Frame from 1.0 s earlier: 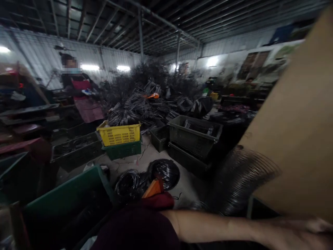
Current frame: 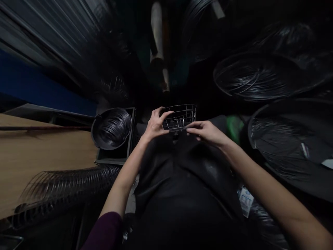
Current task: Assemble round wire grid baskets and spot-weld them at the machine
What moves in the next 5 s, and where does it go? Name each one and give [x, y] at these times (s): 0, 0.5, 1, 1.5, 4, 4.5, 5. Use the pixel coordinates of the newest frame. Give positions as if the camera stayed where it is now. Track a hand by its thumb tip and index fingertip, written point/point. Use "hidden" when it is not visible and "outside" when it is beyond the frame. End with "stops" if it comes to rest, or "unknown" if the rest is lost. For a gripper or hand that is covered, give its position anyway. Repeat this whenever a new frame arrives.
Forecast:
round wire grid basket: [179, 119] [168, 110] [166, 103] [166, 102] [173, 119] [172, 121] [174, 115]
left hand: [168, 131]/[171, 113] [159, 122]/[160, 104] [159, 115]/[158, 95] [159, 112]/[158, 93] [164, 127]/[157, 111] [165, 129]/[158, 111] [168, 126]/[166, 108]
right hand: [186, 131]/[183, 131] [172, 118]/[166, 114] [169, 108]/[164, 104] [169, 105]/[164, 102] [265, 135]/[268, 135] [268, 130]/[279, 136] [189, 129]/[190, 125]

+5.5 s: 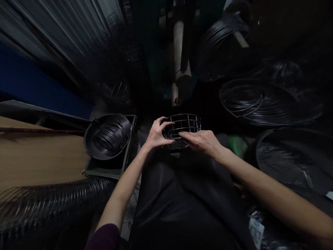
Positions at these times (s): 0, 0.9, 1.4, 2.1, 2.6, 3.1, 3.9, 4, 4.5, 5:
round wire grid basket: [181, 131] [180, 118] [177, 119] [178, 110] [177, 108] [171, 120] [183, 120] [183, 120] [181, 117] [177, 116]
left hand: [174, 140]/[173, 123] [173, 126]/[172, 109] [172, 122]/[169, 105] [172, 110]/[166, 88] [163, 120]/[152, 102] [164, 130]/[155, 110] [176, 126]/[173, 110] [176, 126]/[173, 110] [173, 122]/[169, 104] [174, 117]/[167, 97]
right hand: [185, 139]/[178, 133] [184, 122]/[178, 119] [186, 118]/[183, 116] [183, 103]/[183, 103] [216, 139]/[209, 144] [195, 143]/[194, 134] [186, 126]/[181, 121] [186, 125]/[182, 121] [183, 120]/[180, 118] [186, 114]/[186, 113]

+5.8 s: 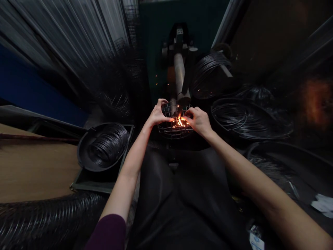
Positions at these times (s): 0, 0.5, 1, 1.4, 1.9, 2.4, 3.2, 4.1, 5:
round wire grid basket: [176, 122] [173, 119] [173, 119] [182, 136] [188, 146] [188, 148] [187, 149] [182, 137] [180, 129]
left hand: [173, 120]/[167, 102] [154, 129]/[146, 114] [161, 130]/[151, 112] [167, 145]/[162, 123] [179, 154]/[179, 135] [175, 154]/[178, 131] [181, 157]/[181, 140] [177, 144]/[175, 127] [175, 135]/[173, 121]
right hand: [183, 116]/[185, 115] [235, 141]/[231, 137] [249, 166]/[256, 168] [269, 173]/[268, 170] [266, 159]/[261, 155] [272, 168]/[276, 169] [192, 157]/[189, 156] [185, 143]/[180, 139] [183, 132]/[178, 130]

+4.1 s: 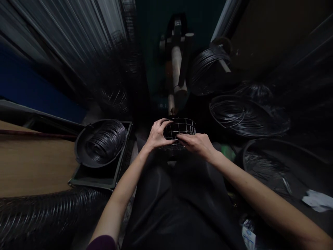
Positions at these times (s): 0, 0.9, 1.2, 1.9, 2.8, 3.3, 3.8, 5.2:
round wire grid basket: [179, 134] [176, 126] [176, 126] [174, 120] [168, 123] [174, 133] [178, 130] [174, 123]
left hand: [173, 141]/[172, 124] [171, 132]/[170, 118] [171, 131]/[169, 116] [169, 120]/[167, 107] [160, 130]/[151, 112] [168, 142]/[169, 122] [172, 137]/[172, 122] [172, 124]/[166, 110]
right hand: [181, 140]/[176, 136] [179, 128]/[175, 126] [181, 127]/[176, 124] [182, 116]/[181, 114] [210, 167]/[207, 166] [174, 136]/[174, 136] [182, 135]/[178, 133] [182, 119]/[181, 119]

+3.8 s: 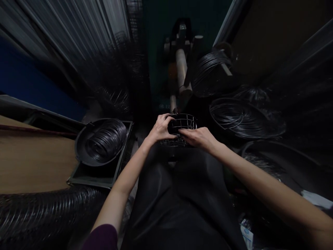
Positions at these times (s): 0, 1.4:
round wire grid basket: [180, 130] [176, 123]
left hand: [175, 137]/[175, 122] [174, 123]/[169, 110]
right hand: [184, 134]/[180, 133] [184, 119]/[183, 119]

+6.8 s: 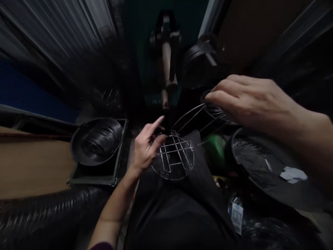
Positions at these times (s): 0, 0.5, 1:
wire ring with crossbars: [200, 124] [172, 147] [172, 152]
left hand: [162, 135]/[162, 122] [150, 142]/[149, 137] [155, 148]/[151, 142]
right hand: [215, 97]/[203, 104] [186, 132]/[181, 126] [183, 136]/[178, 132]

